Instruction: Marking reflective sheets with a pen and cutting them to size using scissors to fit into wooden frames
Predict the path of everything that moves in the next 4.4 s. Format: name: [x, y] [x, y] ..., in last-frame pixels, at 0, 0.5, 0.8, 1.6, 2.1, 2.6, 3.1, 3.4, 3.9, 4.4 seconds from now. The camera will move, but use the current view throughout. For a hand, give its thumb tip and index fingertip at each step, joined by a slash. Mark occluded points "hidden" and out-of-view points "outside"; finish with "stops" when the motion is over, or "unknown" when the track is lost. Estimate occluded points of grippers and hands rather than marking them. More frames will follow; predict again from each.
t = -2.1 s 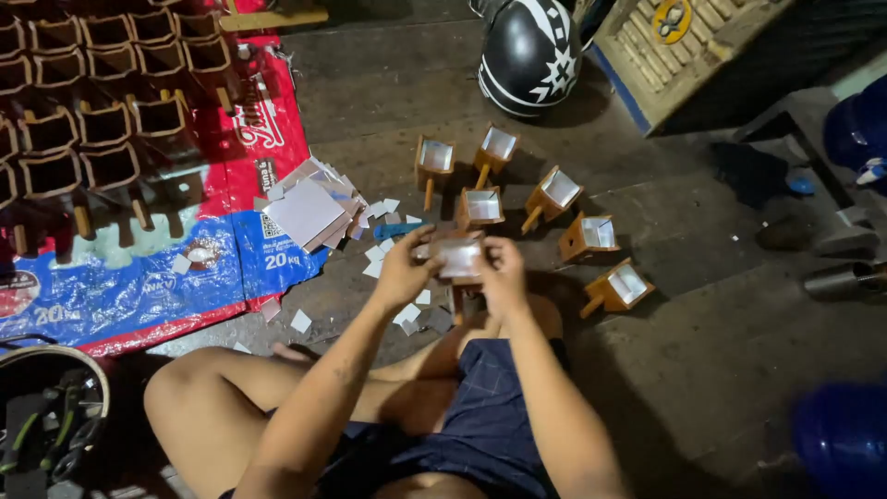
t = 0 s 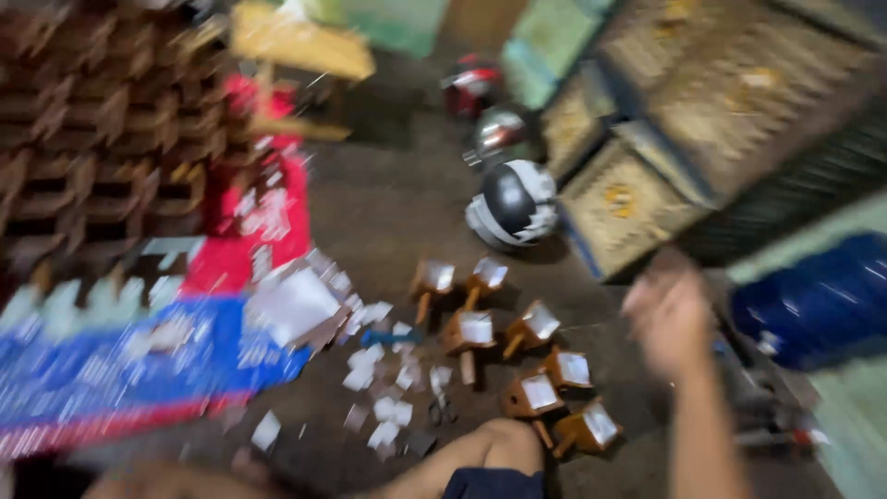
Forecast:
unlined wooden box with peg: [195, 225] [195, 225] [195, 225] [195, 225] [195, 225] [218, 233] [231, 264] [328, 382] [321, 445] [328, 450]
square reflective sheet: [297, 305] [297, 305] [297, 305] [297, 305] [297, 305] [297, 305] [297, 305] [297, 305] [316, 356] [331, 338]
right hand: [644, 299]/[652, 266] [415, 490]/[417, 469] [444, 366]/[457, 353] [486, 327]/[497, 317] [535, 305]/[543, 292] [418, 491]/[416, 472] [408, 473]/[411, 456] [374, 355]/[379, 341] [333, 364]/[355, 330] [359, 338]/[373, 332]

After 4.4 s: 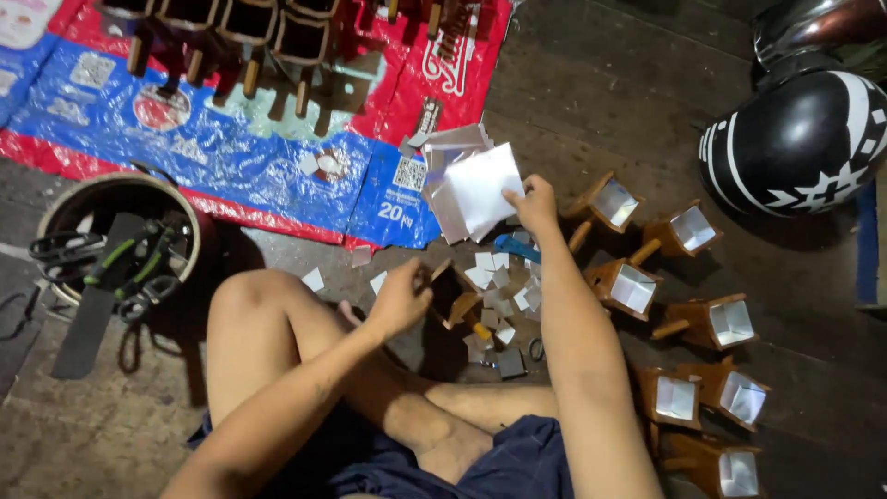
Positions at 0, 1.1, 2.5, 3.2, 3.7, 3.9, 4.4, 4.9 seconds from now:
square reflective sheet: [485, 189] [442, 313] [444, 304] [459, 331] [458, 330] [456, 322] [460, 313] [461, 312]
left hand: [430, 294]/[427, 279] [431, 314]/[422, 275] [411, 291]/[401, 273] [440, 318]/[429, 297] [441, 312]/[430, 303] [440, 306]/[433, 294] [440, 305]/[443, 295] [443, 304]/[442, 295]
right hand: [505, 194]/[521, 192] [514, 321]/[517, 310] [543, 359]/[547, 349] [518, 374]/[522, 368] [498, 324]/[506, 311] [478, 328]/[489, 315] [483, 322]/[490, 314] [487, 320]/[492, 313]

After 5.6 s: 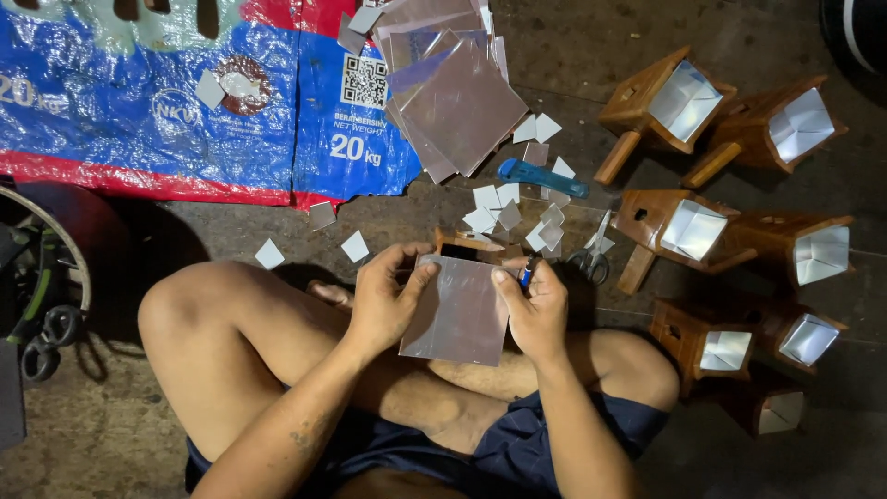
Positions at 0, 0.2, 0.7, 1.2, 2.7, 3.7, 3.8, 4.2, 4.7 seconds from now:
blue pen: [527, 274] [528, 274] [523, 276] [526, 274] [484, 287] [474, 281] stops
right hand: [496, 278]/[502, 268] [494, 277]/[500, 267] [493, 274]/[498, 266] [495, 272]/[501, 264] [456, 269]/[479, 276] [453, 264]/[466, 274] stops

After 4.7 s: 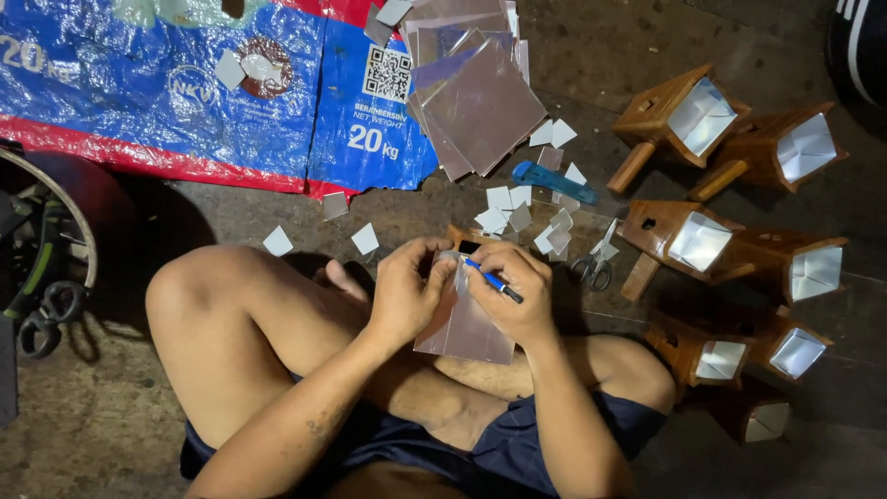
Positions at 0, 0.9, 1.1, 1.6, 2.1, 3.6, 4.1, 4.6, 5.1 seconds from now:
blue pen: [493, 281] [545, 297] [544, 297] [545, 295] [545, 293] [519, 284] [522, 282] [520, 283] [553, 286]
right hand: [467, 265]/[484, 275] [519, 278]/[535, 293] [521, 276]/[537, 292] [520, 275]/[536, 289] [519, 275]/[535, 288] [498, 268]/[511, 277] [498, 265]/[511, 275] [496, 269]/[510, 277] [531, 268]/[537, 273]

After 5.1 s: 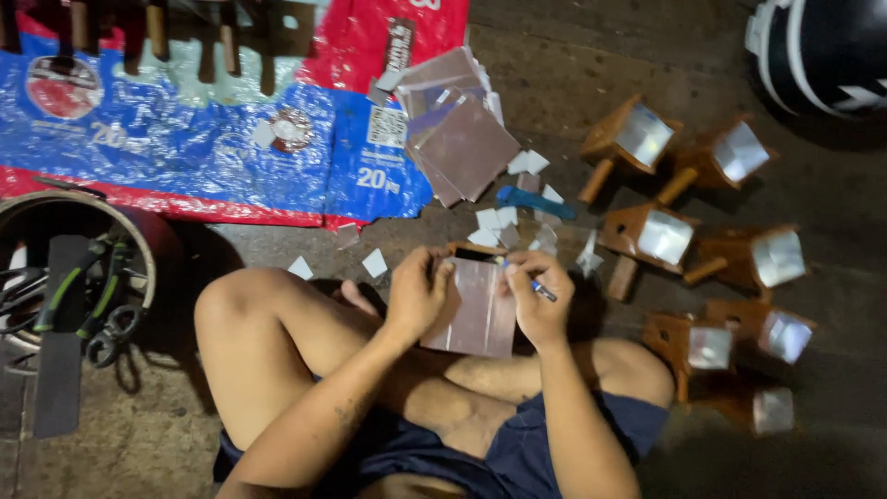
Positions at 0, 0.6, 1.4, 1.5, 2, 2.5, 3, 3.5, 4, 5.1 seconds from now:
unlined wooden box with peg: [474, 254] [470, 266] [466, 281] [463, 280] [491, 267] stops
square reflective sheet: [470, 308] [508, 303] [516, 312] [512, 313] [481, 315] stops
blue pen: [532, 284] [579, 364] [595, 333] [594, 324] [546, 304] [544, 303] [544, 303] [545, 304] [543, 302] [507, 297]
left hand: [448, 272]/[445, 264] [463, 268]/[456, 255] [456, 290]/[449, 259] [453, 292]/[449, 257] [457, 288]/[456, 260] [459, 287]/[458, 268] stops
right hand: [512, 271]/[517, 275] [546, 335]/[570, 311] [570, 298]/[575, 283] [561, 293]/[570, 280] [514, 284]/[521, 273] [512, 289]/[519, 275] [510, 288]/[518, 275] [511, 289]/[518, 278] [511, 289]/[518, 278] [483, 287]/[497, 287]

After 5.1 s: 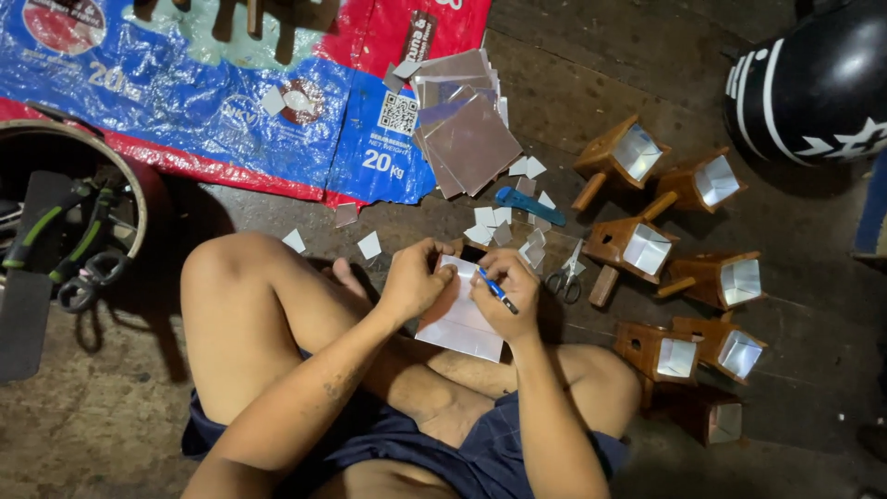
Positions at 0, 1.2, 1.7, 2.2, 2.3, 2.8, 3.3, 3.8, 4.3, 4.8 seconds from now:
square reflective sheet: [463, 309] [464, 309] [463, 312] [469, 310] [469, 311] [470, 311] [468, 309] [469, 313] [488, 286] [498, 312]
blue pen: [496, 290] [490, 281] [491, 278] [533, 301] [532, 299] [531, 299] [531, 298] [532, 299] [557, 355] [578, 361]
left hand: [450, 272]/[450, 256] [451, 271]/[451, 257] [452, 273]/[451, 259] [452, 272]/[450, 260] [451, 272]/[450, 259] [452, 272]/[452, 259] [452, 272]/[452, 258] [453, 274]/[452, 259] [458, 251]/[453, 235] [462, 255]/[467, 247]
right hand: [474, 278]/[488, 279] [466, 270]/[476, 273] [469, 272]/[476, 273] [509, 289]/[520, 294] [507, 287]/[518, 293] [506, 286]/[517, 292] [505, 285]/[516, 291] [507, 286]/[517, 291] [535, 325]/[539, 329] [552, 319]/[556, 316]

